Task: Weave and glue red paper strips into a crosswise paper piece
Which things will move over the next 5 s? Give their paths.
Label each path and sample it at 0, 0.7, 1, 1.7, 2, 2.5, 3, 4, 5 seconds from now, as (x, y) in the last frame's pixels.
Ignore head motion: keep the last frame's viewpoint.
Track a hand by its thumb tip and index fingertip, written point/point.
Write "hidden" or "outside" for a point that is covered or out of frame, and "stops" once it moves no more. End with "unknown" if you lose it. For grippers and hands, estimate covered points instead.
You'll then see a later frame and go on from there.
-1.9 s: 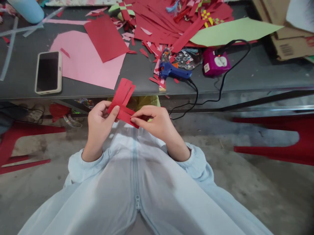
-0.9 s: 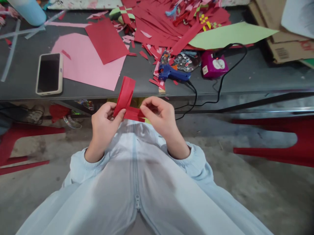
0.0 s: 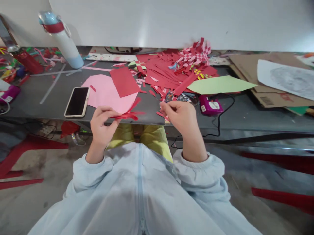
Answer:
red woven paper strip piece: (127, 115) (123, 113) (128, 110) (134, 105) (134, 106) (135, 106) (134, 106) (134, 106) (137, 105)
blue hot glue gun: (169, 99) (169, 99) (169, 99) (172, 102) (172, 103) (177, 98) (187, 100) (178, 102) (173, 103)
left hand: (119, 117)/(120, 116) (119, 115)/(124, 118) (121, 113)/(128, 111) (132, 118)/(133, 110) (127, 114)/(128, 109) (135, 112)/(136, 112) (150, 119)/(149, 110) (153, 123)/(154, 111) (143, 104)/(142, 107)
right hand: (160, 103)/(161, 111) (136, 108)/(137, 117) (141, 110)/(142, 114) (181, 112)/(179, 104) (177, 111)/(177, 103) (179, 111)/(181, 106) (190, 117)/(183, 115) (181, 117)/(178, 128) (179, 116)/(175, 131)

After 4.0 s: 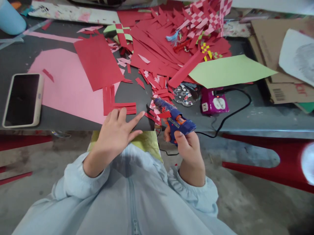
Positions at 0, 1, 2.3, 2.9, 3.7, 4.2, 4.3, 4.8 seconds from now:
blue hot glue gun: (175, 118) (167, 123) (125, 121) (126, 121) (126, 122) (125, 122) (125, 121) (149, 116)
left hand: (138, 129)/(140, 111) (125, 105)/(124, 108) (99, 102)/(101, 105) (99, 101)/(101, 103) (99, 101)/(102, 105) (99, 102)/(102, 105) (99, 102)/(102, 105) (101, 104)/(105, 107)
right hand: (175, 129)/(169, 138) (172, 130)/(165, 144) (140, 129)/(139, 140) (140, 129)/(141, 142) (140, 130)/(138, 141) (140, 129)/(138, 140) (140, 129)/(138, 139) (165, 121)/(154, 132)

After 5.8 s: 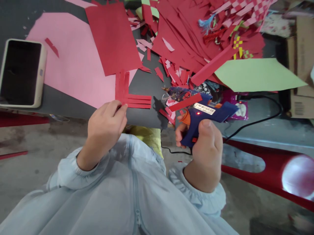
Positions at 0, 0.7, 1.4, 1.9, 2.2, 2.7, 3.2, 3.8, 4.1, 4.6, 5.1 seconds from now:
blue hot glue gun: (202, 111) (200, 112) (196, 114) (195, 115) (197, 117) (201, 119) (199, 120) (194, 119) (191, 117) (189, 117) (188, 116)
left hand: (123, 114)/(128, 107) (124, 114)/(126, 105) (123, 114)/(125, 106) (134, 119)/(134, 103) (140, 123)/(134, 100) (140, 124)/(135, 101) (132, 114)/(127, 100) (120, 109)/(125, 102) (121, 110)/(127, 103) (120, 112)/(128, 101) (121, 113)/(128, 102)
right hand: (202, 119)/(181, 123) (201, 120)/(179, 125) (197, 122)/(176, 129) (195, 122)/(178, 139) (197, 125)/(179, 138) (202, 127)/(185, 142) (198, 129)/(184, 141) (194, 127)/(180, 143) (191, 125)/(177, 138) (187, 125)/(175, 139) (188, 124)/(174, 138)

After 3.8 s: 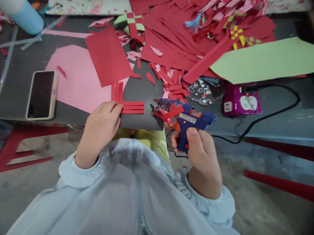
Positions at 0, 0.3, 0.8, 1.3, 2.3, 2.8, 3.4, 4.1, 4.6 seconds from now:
blue hot glue gun: (186, 119) (183, 118) (182, 117) (180, 117) (145, 112) (145, 111) (144, 111) (144, 112) (158, 108)
right hand: (185, 127)/(176, 145) (182, 125)/(172, 140) (179, 126)/(172, 140) (180, 124)/(170, 139) (146, 120)/(144, 133) (145, 119)/(143, 132) (144, 119)/(144, 132) (144, 120)/(142, 132) (158, 115)/(150, 127)

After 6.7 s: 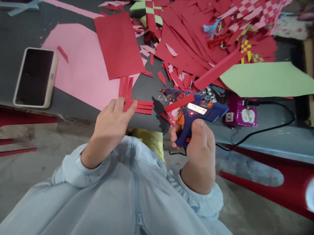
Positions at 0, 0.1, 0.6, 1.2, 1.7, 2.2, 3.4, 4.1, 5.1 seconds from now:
red woven paper strip piece: (130, 102) (130, 102) (130, 102) (130, 101) (132, 108) (131, 117) (123, 105) (124, 103) (125, 103)
blue hot glue gun: (195, 110) (194, 110) (193, 112) (200, 113) (235, 120) (228, 121) (219, 119) (209, 119) (201, 117)
left hand: (123, 114)/(134, 103) (123, 115)/(135, 104) (122, 115)/(129, 101) (123, 117)/(129, 107) (140, 126)/(144, 119) (136, 130)/(139, 131) (100, 118)/(113, 113) (129, 116)/(128, 106) (130, 115)/(128, 98)
right hand: (197, 118)/(176, 134) (195, 118)/(176, 136) (196, 119)/(174, 134) (202, 121)/(180, 137) (237, 131)/(200, 128) (230, 131)/(195, 128) (221, 128)/(191, 129) (213, 127)/(184, 133) (205, 125)/(180, 135)

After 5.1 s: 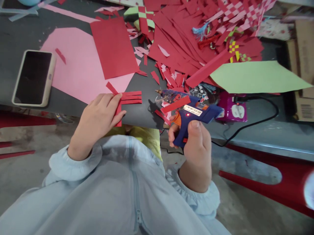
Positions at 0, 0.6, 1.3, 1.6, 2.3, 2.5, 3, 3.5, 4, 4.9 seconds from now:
blue hot glue gun: (191, 112) (145, 107) (144, 106) (144, 106) (144, 107) (142, 105) (143, 104) (174, 97) (185, 98) (183, 101)
left hand: (125, 113)/(123, 97) (118, 110)/(117, 98) (116, 109)/(117, 98) (116, 109)/(117, 98) (116, 109)/(118, 97) (116, 110)/(118, 98) (117, 110)/(119, 98) (111, 111)/(116, 91) (113, 110)/(119, 102) (109, 109)/(115, 97)
right hand: (194, 119)/(172, 131) (146, 114)/(139, 127) (145, 113)/(139, 126) (145, 113)/(140, 127) (144, 114)/(138, 127) (144, 113)/(138, 126) (145, 112)/(138, 124) (175, 101)/(158, 112) (187, 104)/(166, 113) (185, 108)/(166, 119)

